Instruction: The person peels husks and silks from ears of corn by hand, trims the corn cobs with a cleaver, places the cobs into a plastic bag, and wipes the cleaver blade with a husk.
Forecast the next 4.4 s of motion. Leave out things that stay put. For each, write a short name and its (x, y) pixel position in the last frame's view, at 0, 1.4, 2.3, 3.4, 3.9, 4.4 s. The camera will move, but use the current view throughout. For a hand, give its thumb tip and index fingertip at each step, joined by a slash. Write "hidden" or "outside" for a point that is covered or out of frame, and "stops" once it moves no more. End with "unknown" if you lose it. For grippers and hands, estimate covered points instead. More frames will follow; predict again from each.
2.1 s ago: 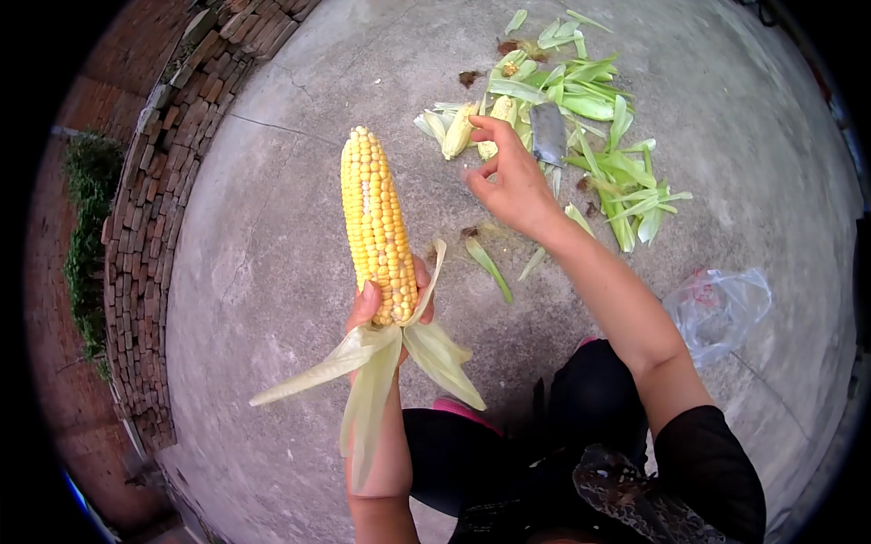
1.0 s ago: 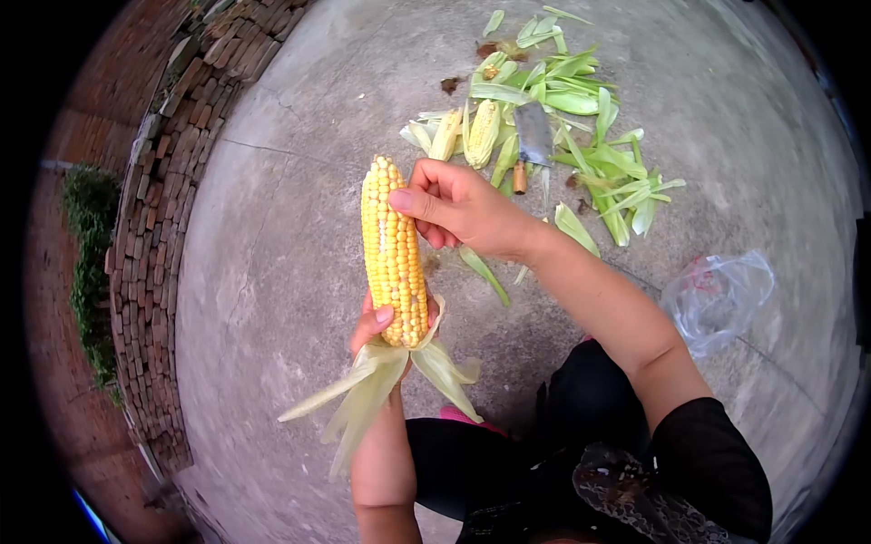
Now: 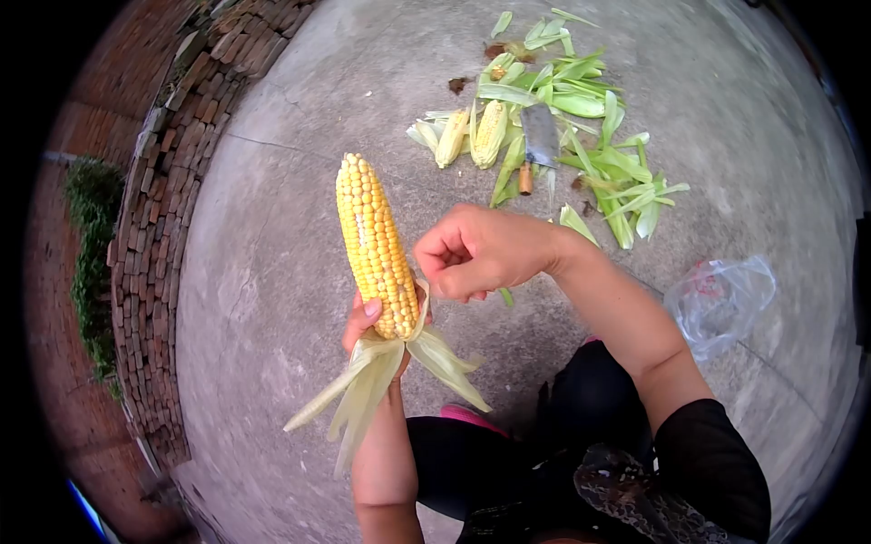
yellow corn cob with pale husks: (377, 249) (388, 264) (386, 268) (362, 271) (376, 278) (383, 278)
left hand: (372, 302)/(398, 257) (356, 319)/(429, 257) (349, 323)/(428, 267) (334, 320)/(401, 263) (345, 315)/(420, 287) (351, 317)/(427, 287)
right hand: (427, 296)/(451, 296) (393, 198)/(404, 186) (400, 192)/(400, 200) (413, 218)/(416, 217) (407, 185)/(410, 203) (405, 198)/(397, 200)

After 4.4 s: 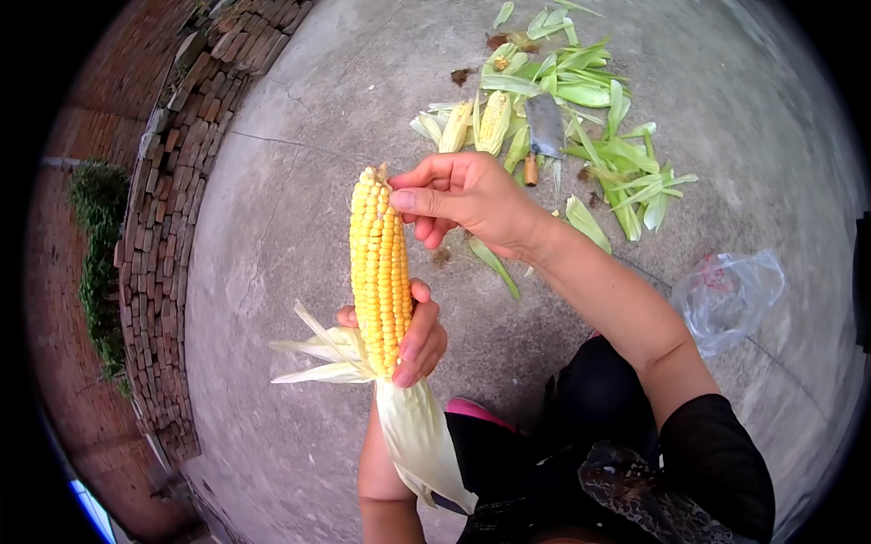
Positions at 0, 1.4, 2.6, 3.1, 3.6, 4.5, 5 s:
yellow corn cob with pale husks: (380, 275) (378, 266) (373, 270) (371, 270) (385, 254) (357, 283) (365, 280)
left hand: (348, 314)/(423, 283) (356, 312)/(418, 273) (349, 320)/(416, 279) (345, 318)/(410, 280) (411, 290)/(402, 262) (312, 297)/(373, 259) (372, 272)/(363, 252)
right hand: (399, 194)/(392, 196) (370, 264)/(403, 260) (390, 280)/(407, 274) (386, 264)/(399, 266) (417, 260)/(426, 264) (419, 188)/(434, 178) (383, 269)/(398, 245)

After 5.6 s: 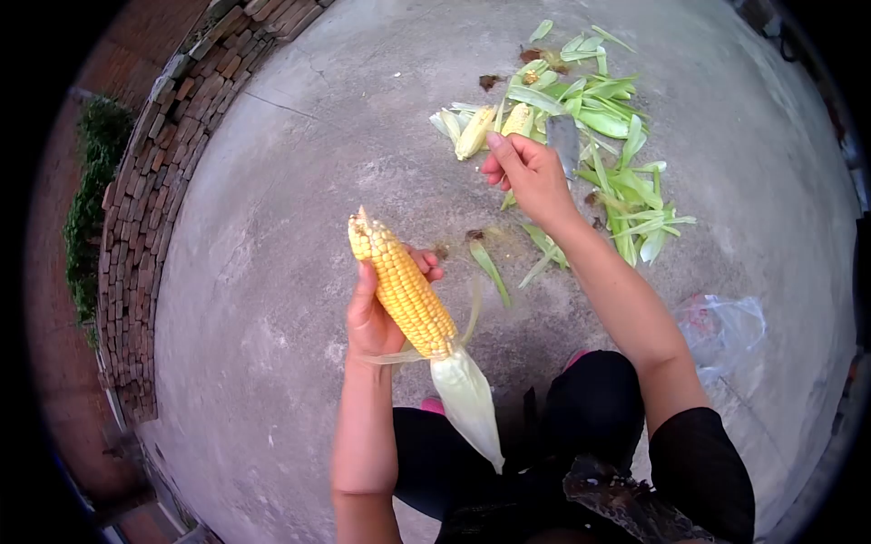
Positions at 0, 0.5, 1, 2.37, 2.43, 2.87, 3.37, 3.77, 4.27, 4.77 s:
yellow corn cob with pale husks: (403, 287) (396, 290) (405, 296) (432, 241) (433, 243) (469, 296) (430, 297) (413, 266) (460, 314) (431, 301)
cleaver with wooden handle: (563, 140) (561, 149) (580, 132) (402, 308) (408, 307) (492, 213) (480, 204) (409, 360) (486, 219) (556, 200)
left hand: (349, 260)/(407, 247) (368, 267)/(401, 252) (416, 279)/(412, 262) (422, 286)/(419, 265) (435, 286)/(425, 266) (484, 292)/(468, 280) (455, 301)/(445, 275) (436, 291)/(441, 268) (472, 316)/(472, 292) (433, 290)/(435, 267)
right hand: (485, 142)/(485, 166) (537, 188)/(546, 183) (573, 157)/(592, 153) (477, 280)/(457, 254) (478, 277)/(459, 252) (521, 255)/(521, 253) (526, 237)/(524, 221) (482, 301)/(466, 286) (538, 246)/(535, 236) (589, 230)/(592, 207)

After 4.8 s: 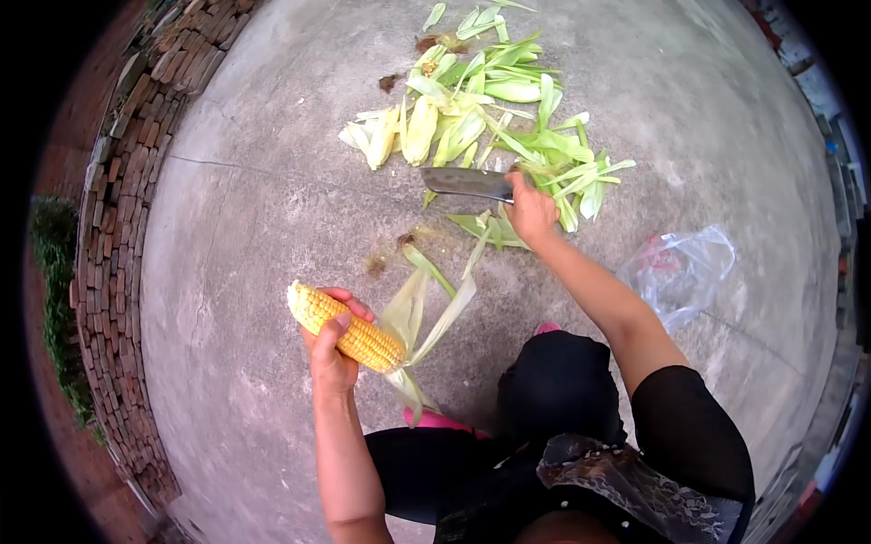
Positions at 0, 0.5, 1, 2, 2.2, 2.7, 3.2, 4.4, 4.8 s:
yellow corn cob with pale husks: (347, 329) (347, 331) (355, 331) (302, 317) (296, 323) (277, 291) (225, 315) (277, 310) (275, 309)
cleaver with wooden handle: (471, 184) (487, 151) (491, 158) stops
wide pale husk leaf: hidden hidden hidden hidden hidden hidden hidden (318, 236) (333, 246)
left hand: (344, 318)/(344, 295) (338, 328)/(352, 302) (357, 326)/(371, 300) (256, 285)/(284, 279) (244, 296)/(278, 283) (267, 288)/(288, 272) (214, 310)/(229, 290) (258, 299)/(288, 284) (248, 308)/(272, 294)
right hand: (512, 204)/(508, 181) (493, 183)/(494, 172) (295, 270)/(334, 269) (301, 305)/(320, 294) (315, 262)/(336, 254) (317, 348)/(329, 292) (366, 232)/(371, 215) (286, 251)/(313, 302) (327, 266)/(335, 239)

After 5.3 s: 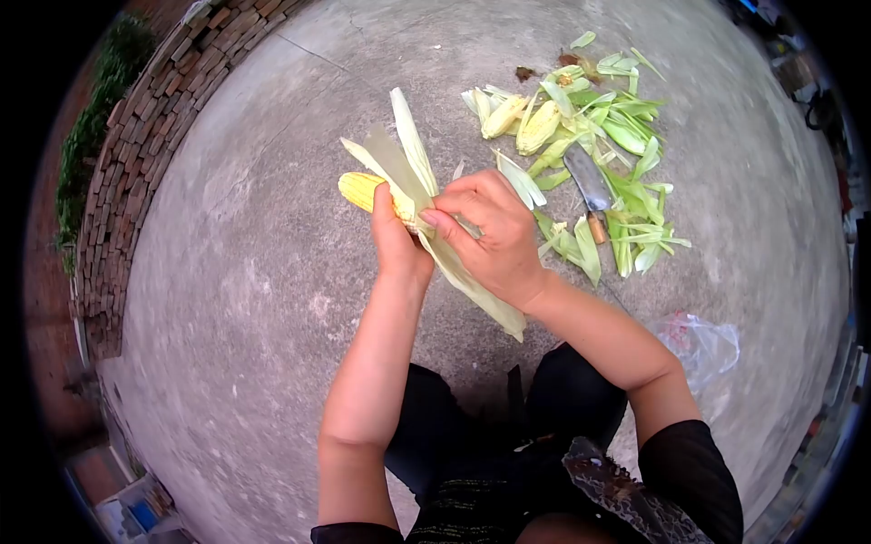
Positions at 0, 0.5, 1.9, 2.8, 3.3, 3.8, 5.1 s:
yellow corn cob with pale husks: (382, 199) (410, 197) (385, 196) (423, 175) (446, 164) (458, 175) (476, 219)
narrow pale husk strip: (372, 178) (452, 146) hidden hidden hidden (497, 196) (497, 196)
left hand: (377, 184)/(411, 174) (387, 181)/(430, 184) (357, 177)/(398, 171) (440, 197)/(433, 163) (483, 201)/(432, 152) (477, 207)/(431, 155) (388, 191)/(480, 198)
right hand: (428, 224)/(433, 195) (483, 151)/(480, 179) (474, 204)/(481, 198) (479, 231)/(459, 175) (486, 193)/(470, 160) (479, 232)/(466, 179) (520, 179)/(527, 174)

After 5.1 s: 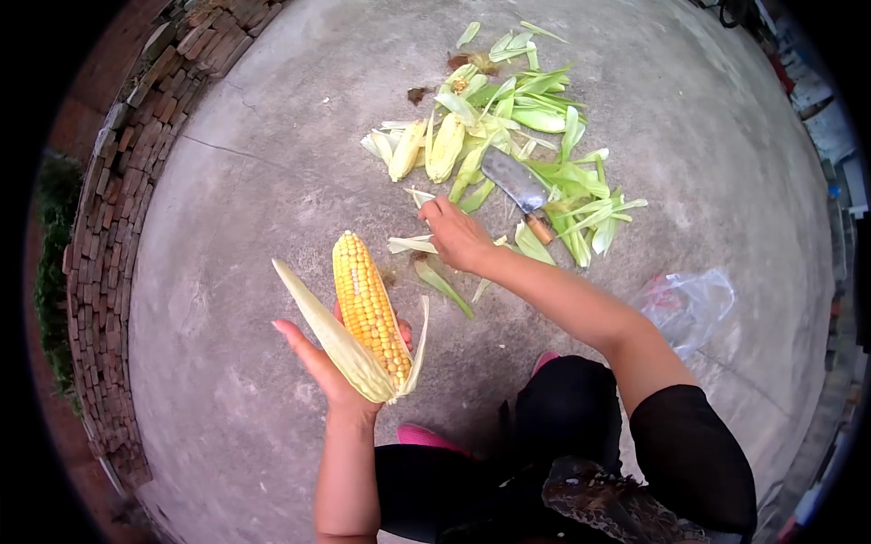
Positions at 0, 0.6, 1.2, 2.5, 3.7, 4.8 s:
yellow corn cob with pale husks: (370, 313) (337, 352) (323, 243) (344, 307) (360, 298) (409, 279)
corn cob with thin husk strips: (444, 147) (443, 143) (403, 193) (378, 278) (376, 269) (447, 257)
corn cob half wrapped in husk: (406, 150) (406, 150) (406, 150) (406, 150) (398, 186) (395, 302)
left hand: (275, 324)/(369, 286) (328, 358)/(343, 325) (303, 236)/(339, 205) (318, 317)/(355, 267) (344, 292)/(354, 269) (363, 317)/(417, 254)
right hand: (426, 226)/(432, 216) (437, 151)/(447, 152) (437, 223)/(405, 210) (451, 99)/(463, 107) (417, 202)/(427, 197) (429, 360)/(403, 313)

